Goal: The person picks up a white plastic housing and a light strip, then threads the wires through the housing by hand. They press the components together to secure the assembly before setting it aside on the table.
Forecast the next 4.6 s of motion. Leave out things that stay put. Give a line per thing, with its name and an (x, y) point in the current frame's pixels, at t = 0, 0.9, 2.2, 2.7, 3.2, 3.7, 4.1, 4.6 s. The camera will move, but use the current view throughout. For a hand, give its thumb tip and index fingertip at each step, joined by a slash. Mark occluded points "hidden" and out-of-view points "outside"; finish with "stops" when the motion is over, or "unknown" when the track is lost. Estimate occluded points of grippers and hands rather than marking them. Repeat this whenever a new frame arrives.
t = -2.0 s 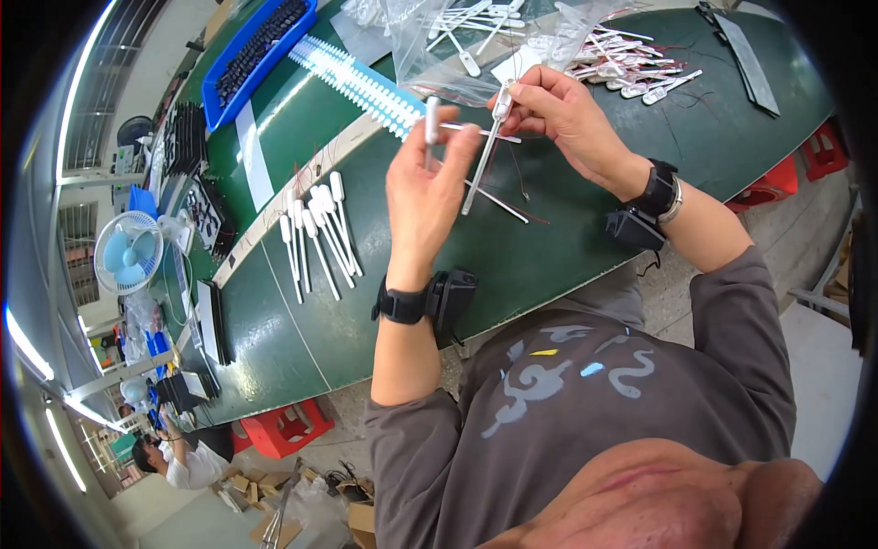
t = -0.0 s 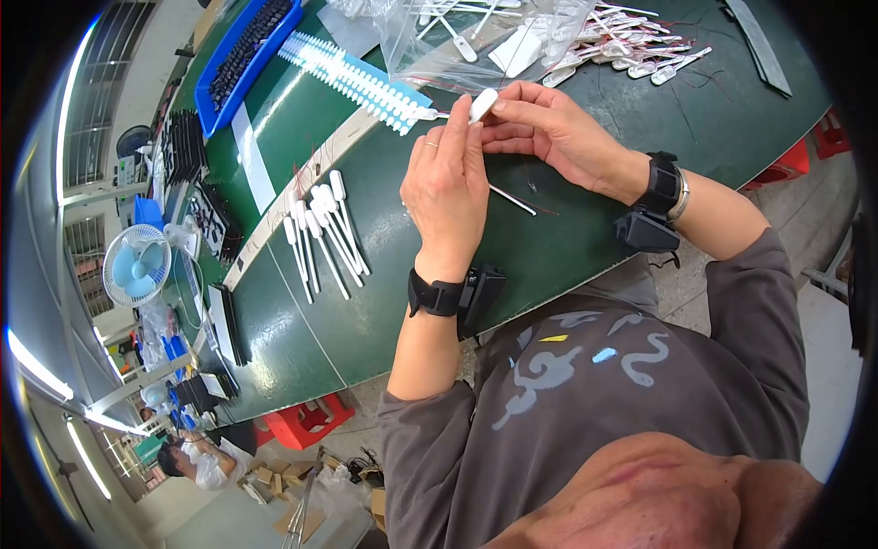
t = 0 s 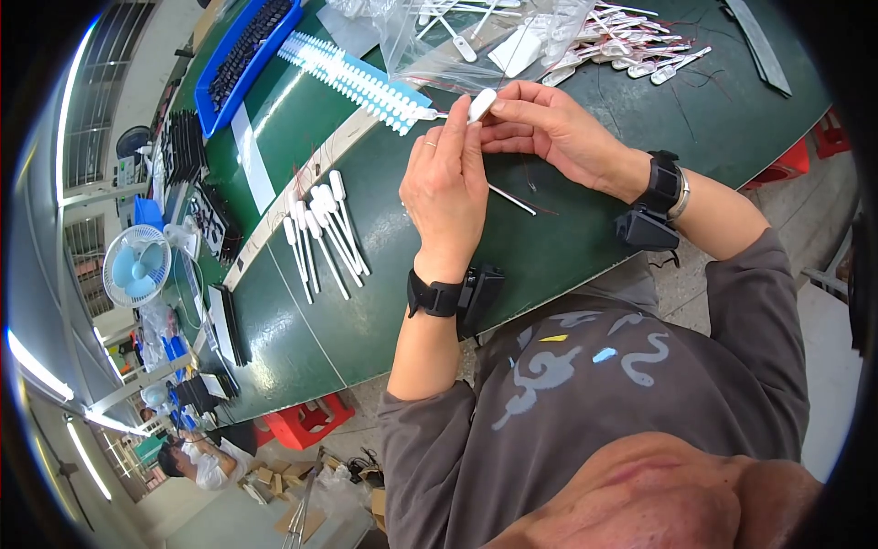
white plastic housing with light strip and wires: (479, 114) (481, 117) (478, 101) (477, 126) (483, 132) (480, 134) (471, 135) (468, 133)
white plastic housing cover with long stem: (479, 108) (483, 111) (383, 249) stops
left hand: (476, 129)/(466, 101) (475, 135)/(468, 108) (361, 183)/(350, 170) (483, 151)/(463, 121) (475, 148)/(481, 138) (472, 148)/(486, 146) (465, 149)/(478, 146) (461, 149)/(476, 147)
right hand: (501, 100)/(490, 106) (502, 87)/(494, 108) (518, 57)/(508, 78) (502, 82)/(506, 102) (498, 95)/(504, 112) (500, 95)/(495, 99) (550, 29)/(535, 27) (508, 118)/(494, 105)

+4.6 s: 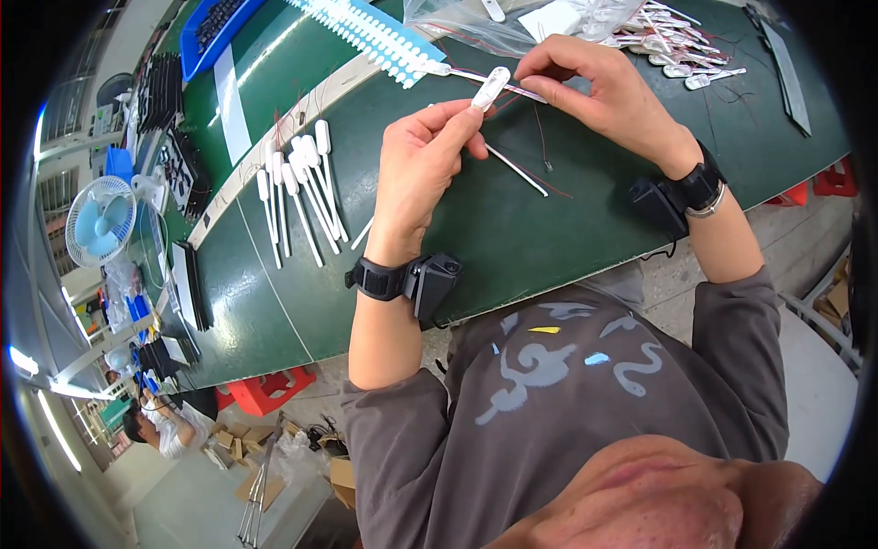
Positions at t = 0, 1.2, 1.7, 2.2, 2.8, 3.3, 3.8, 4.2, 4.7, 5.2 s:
white plastic housing with light strip and wires: (486, 96) (492, 102) (495, 106) (496, 109) (498, 110) (500, 112) (498, 123) (502, 124) (505, 123) (498, 122)
left hand: (475, 112)/(490, 113) (478, 117)/(498, 125) (480, 122)/(499, 129) (480, 123)/(498, 134) (481, 125)/(499, 133) (480, 127)/(500, 137) (486, 129)/(504, 124) (497, 132)/(513, 139) (499, 130)/(514, 142) (490, 125)/(510, 139)

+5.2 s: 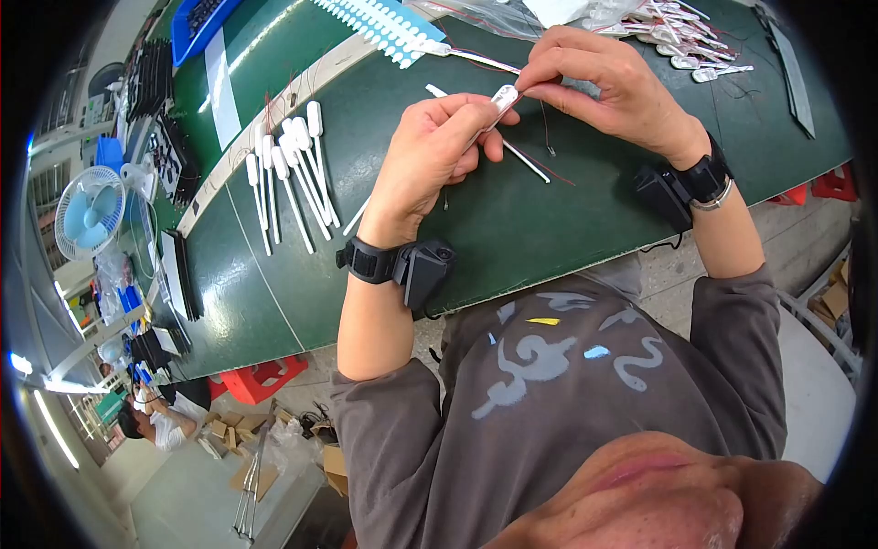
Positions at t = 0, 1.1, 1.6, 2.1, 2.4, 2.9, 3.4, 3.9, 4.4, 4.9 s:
white plastic housing with light strip and wires: (501, 104) (507, 106) (506, 109) (509, 131) (513, 134) (488, 131) (490, 56) (500, 84) (499, 103) (493, 106)
white plastic housing cover with long stem: (362, 209) (362, 209) (362, 209) (362, 209) (362, 209) (362, 209) (403, 151) (513, 99) (499, 98) (499, 101)
left hand: (493, 107)/(513, 122) (506, 114)/(515, 127) (509, 120)/(510, 133) (514, 137)/(506, 142) (522, 141)/(512, 148) (412, 84)/(406, 76) (404, 161)/(393, 144) (473, 114)/(483, 85) (470, 119)/(479, 88) (473, 122)/(479, 96)

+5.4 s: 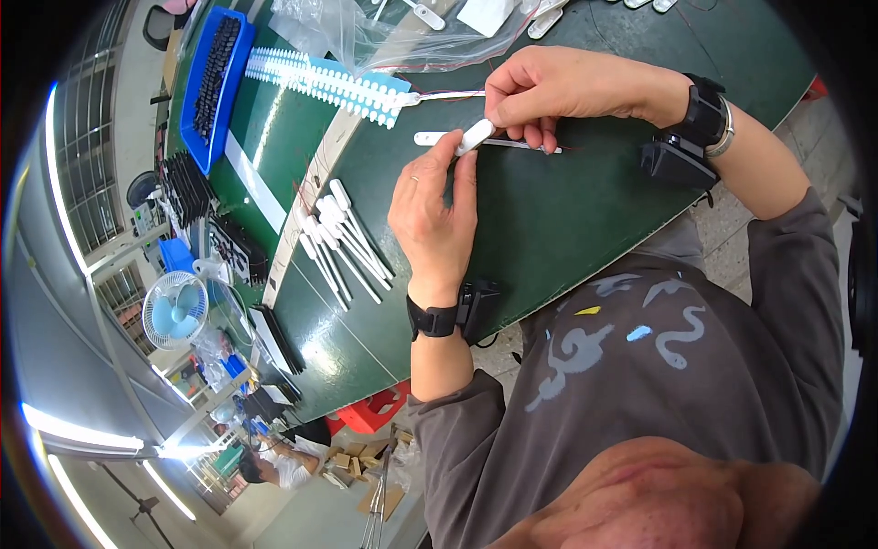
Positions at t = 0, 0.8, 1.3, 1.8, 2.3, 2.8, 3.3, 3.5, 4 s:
white plastic housing with light strip and wires: (473, 140) (465, 149) (484, 125) (472, 132) (468, 139) (471, 139) (473, 138) (471, 138) (476, 148)
white plastic housing cover with long stem: (471, 139) (369, 163) (473, 128) (468, 130) (464, 136) (469, 136) (472, 134) (468, 133) (464, 149)
left hand: (467, 158)/(456, 139) (391, 170)/(368, 154) (466, 149)/(459, 120) (465, 152)/(454, 124) (466, 156)/(452, 129) (467, 157)/(453, 131) (465, 158)/(456, 132) (460, 155)/(454, 132) (474, 159)/(462, 140)
right hand: (497, 122)/(511, 134) (498, 120)/(511, 132) (489, 107)/(509, 124) (486, 112)/(507, 126) (486, 118)/(503, 134) (491, 120)/(505, 134) (491, 121)/(506, 134) (485, 137)/(501, 135) (504, 142)/(487, 126)

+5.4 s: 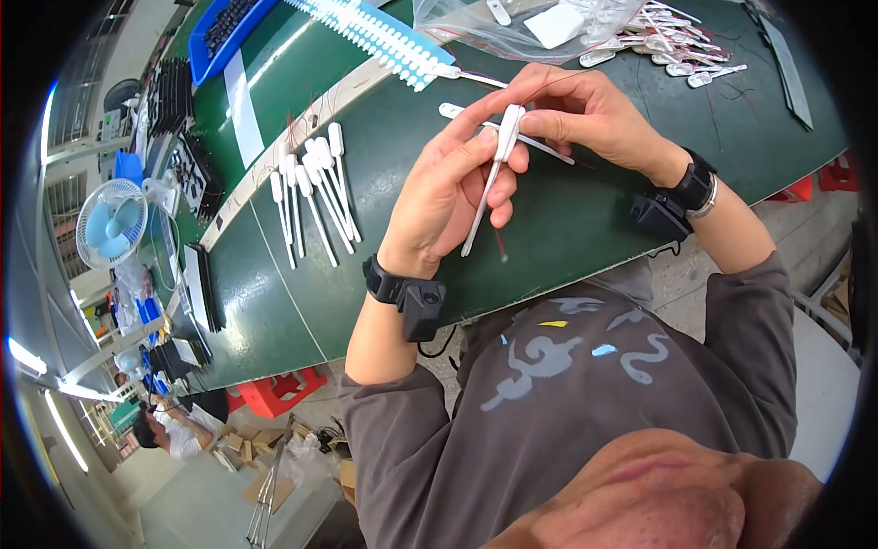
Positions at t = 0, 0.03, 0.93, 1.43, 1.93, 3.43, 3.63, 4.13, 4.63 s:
white plastic housing with light strip and wires: (503, 151) (503, 153) (526, 145) (524, 137) (540, 127) (514, 136) (524, 136) (516, 138) (523, 144)
white plastic housing cover with long stem: (501, 148) (501, 150) (523, 140) (521, 131) (543, 123) (516, 130) (525, 132) stops
left hand: (485, 128)/(510, 95) (485, 128)/(512, 97) (519, 160)/(511, 140) (519, 155)/(507, 131) (495, 138)/(489, 121) (490, 133)/(485, 123) (493, 135)/(490, 124) stops
right hand: (526, 125)/(493, 111) (527, 127)/(494, 114) (538, 154)/(528, 129) (531, 138)/(521, 116) (531, 100)/(507, 123) (522, 137)/(502, 150) (520, 141)/(501, 146) (527, 133)/(506, 144) (526, 135)/(510, 160)

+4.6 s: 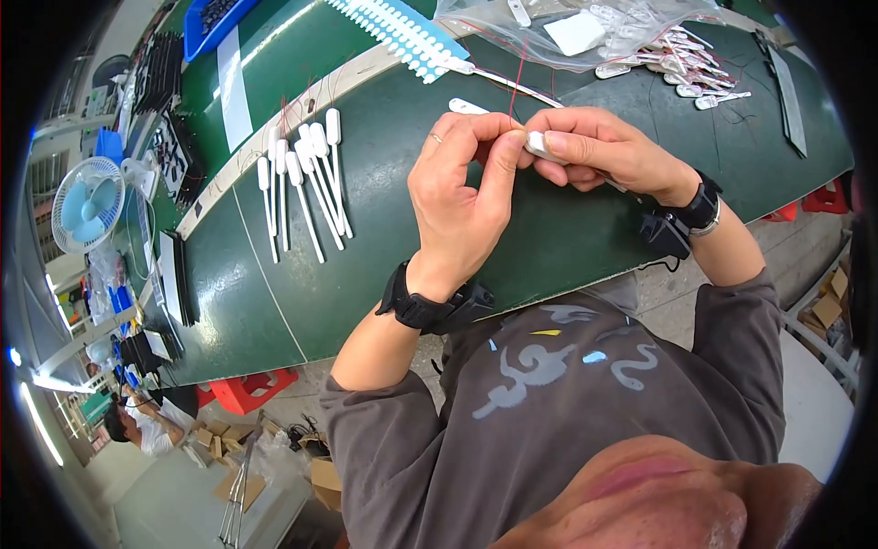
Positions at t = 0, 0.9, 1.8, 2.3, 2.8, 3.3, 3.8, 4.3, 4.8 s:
white plastic housing with light strip and wires: (539, 148) (546, 153) (543, 139) (557, 132) (556, 136) stops
white plastic housing cover with long stem: (540, 143) (547, 149) (545, 134) (557, 125) (556, 129) stops
right hand: (546, 140)/(523, 163) (552, 156)/(537, 163) (551, 142)/(527, 144) (552, 144)/(529, 122) stops

